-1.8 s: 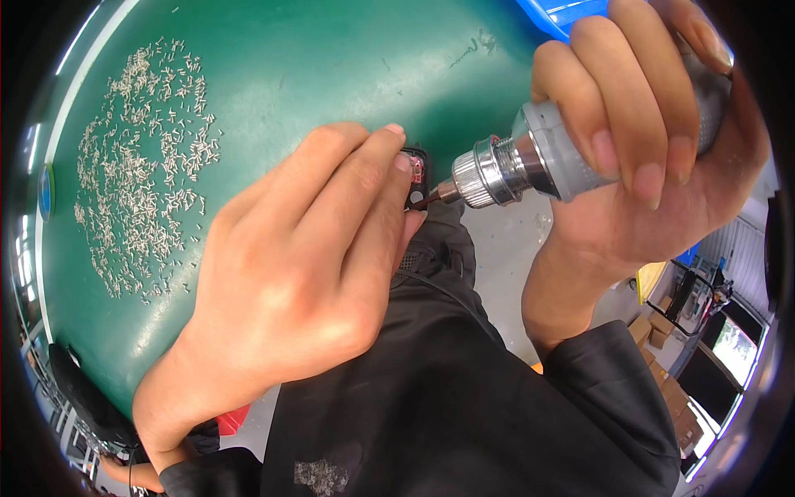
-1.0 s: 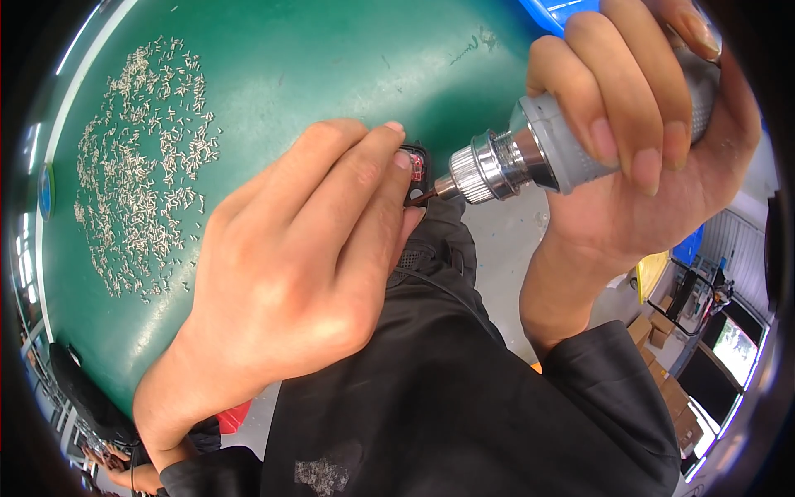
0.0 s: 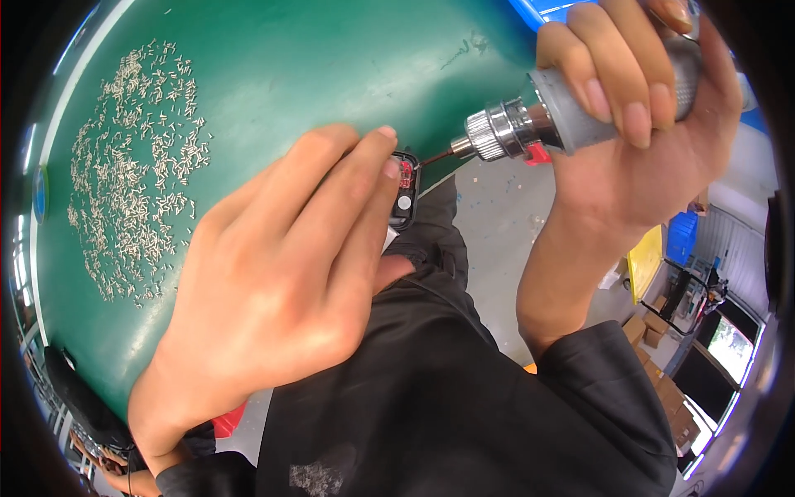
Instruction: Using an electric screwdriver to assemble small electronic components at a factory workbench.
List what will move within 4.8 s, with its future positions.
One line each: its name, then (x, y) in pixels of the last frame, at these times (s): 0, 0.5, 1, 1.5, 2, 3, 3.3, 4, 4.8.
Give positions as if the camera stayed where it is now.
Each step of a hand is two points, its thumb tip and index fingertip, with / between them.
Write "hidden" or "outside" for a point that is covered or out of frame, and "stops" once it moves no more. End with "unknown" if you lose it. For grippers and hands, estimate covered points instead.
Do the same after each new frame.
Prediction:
grey electric screwdriver: (590, 102) (500, 109) (567, 99) (544, 109) (602, 142) (657, 102) (527, 58) (526, 73) (541, 78)
black casing with red circuit board: (404, 188) (373, 199) (408, 189) (413, 191) (431, 168) (318, 203) (101, 328) (82, 359) (82, 359)
left hand: (370, 265)/(375, 179) (307, 261)/(322, 194) (349, 246)/(373, 176) (345, 236)/(368, 180) (362, 240)/(385, 178) (279, 274)/(270, 238) (99, 350)/(68, 343) (89, 230)/(81, 222) (127, 329)/(121, 337)

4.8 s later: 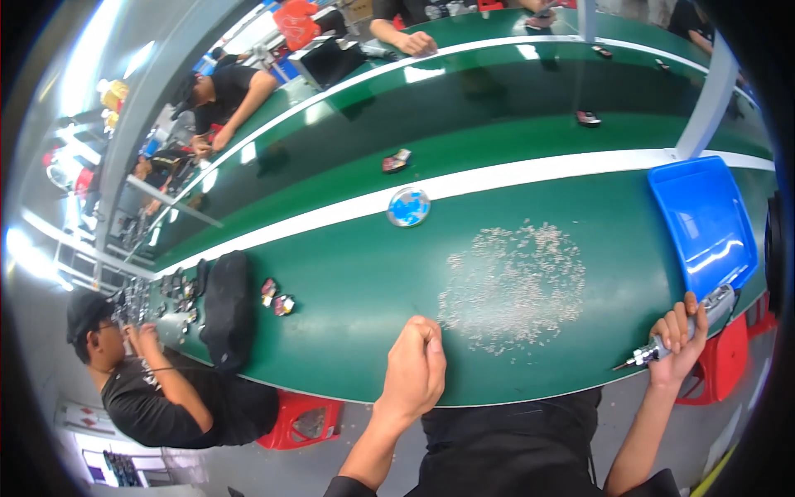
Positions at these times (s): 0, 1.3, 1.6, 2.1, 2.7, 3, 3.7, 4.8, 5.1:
grey electric screwdriver: (681, 331) (619, 344) (613, 337) (653, 323) (638, 339) (634, 338) (625, 347) (536, 391) (531, 398)
black casing with red circuit board: (396, 162) (396, 162) (396, 162) (396, 162) (352, 172) (346, 173) (358, 216) (478, 357) (481, 359)
tiny silver screw: hidden (530, 368) (532, 368) (570, 360) (556, 375) (551, 380) (541, 392) hidden hidden
left hand: (434, 341)/(432, 341) (526, 367)/(526, 367) (531, 366)/(527, 364) (415, 256)/(402, 232) (351, 180)/(351, 164) (345, 185)/(350, 161) (343, 238)/(357, 196) (459, 366)/(466, 349) (459, 372)/(471, 354)
right hand: (700, 304)/(693, 307) (680, 302)/(658, 309) (673, 294)/(650, 306) (682, 292)/(670, 300) (658, 309)/(647, 321) (652, 309)/(641, 321) (647, 313)/(637, 325) (502, 403)/(498, 404) (485, 418)/(488, 408)

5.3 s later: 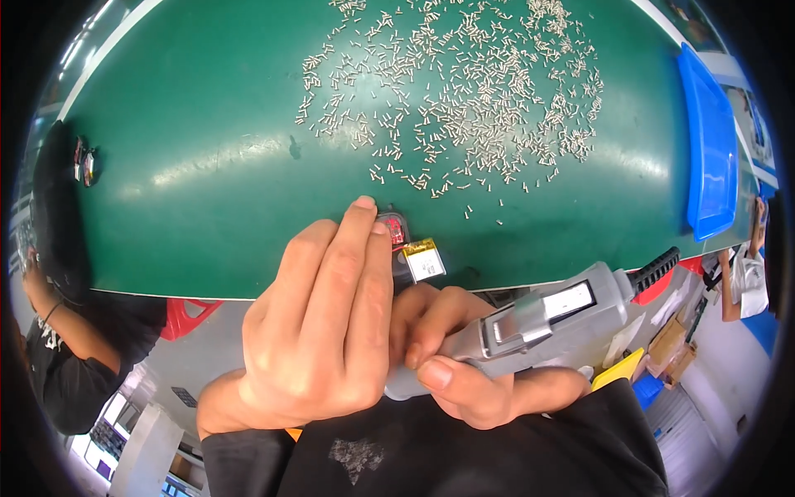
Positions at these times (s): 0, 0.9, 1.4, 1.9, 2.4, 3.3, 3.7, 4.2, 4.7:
grey electric screwdriver: (509, 335) (579, 208) (581, 191) (563, 232) (685, 221) (657, 227) (655, 233) (653, 238) (673, 245)
black casing with red circuit board: (396, 245) (423, 249) (428, 245) (404, 247) (120, 151) (103, 156) stops
left hand: (352, 259)/(369, 227) (369, 273)/(387, 233) (376, 268)/(390, 233) (367, 268)/(381, 229) (171, 192)/(136, 150) (275, 86)/(293, 58) (271, 83)/(286, 59) (272, 83)/(296, 59) (405, 207)/(436, 186)

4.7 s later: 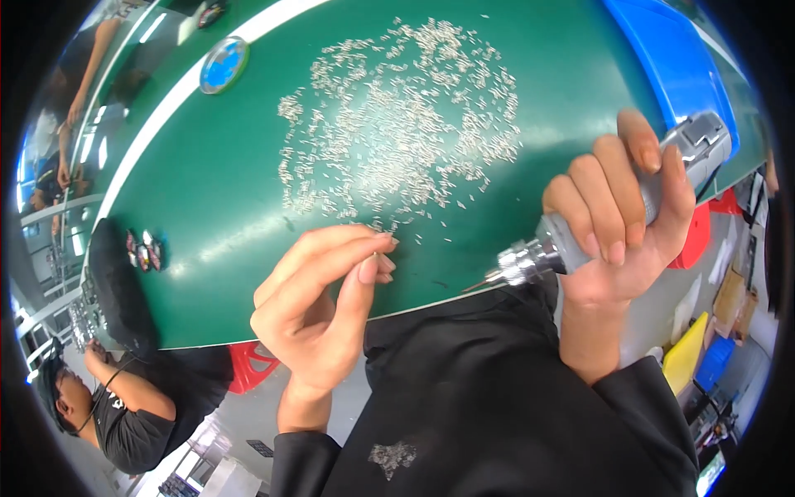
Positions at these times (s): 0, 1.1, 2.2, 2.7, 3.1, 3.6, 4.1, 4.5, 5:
grey electric screwdriver: (615, 211) (576, 245) (595, 228) (597, 237) (599, 245) (595, 217) (604, 204) (595, 206) (596, 212)
black casing with red circuit board: (211, 12) (211, 12) (211, 12) (211, 12) (211, 12) (211, 12) (211, 12) (124, 85) (296, 272)
tiny silver screw: (375, 255) (412, 305) hidden (424, 293) (440, 293) (432, 278) (466, 278) (457, 280) (455, 284)
left hand: (364, 254)/(377, 235) (412, 301)/(415, 296) (395, 280)/(428, 288) (405, 284)/(436, 297) (426, 280)/(444, 289) (481, 311)/(439, 246) (157, 92)/(146, 90) (154, 93)/(141, 96) (296, 303)/(284, 258)
right hand: (675, 144)/(655, 168) (709, 158)/(681, 178) (698, 145)/(679, 159) unknown

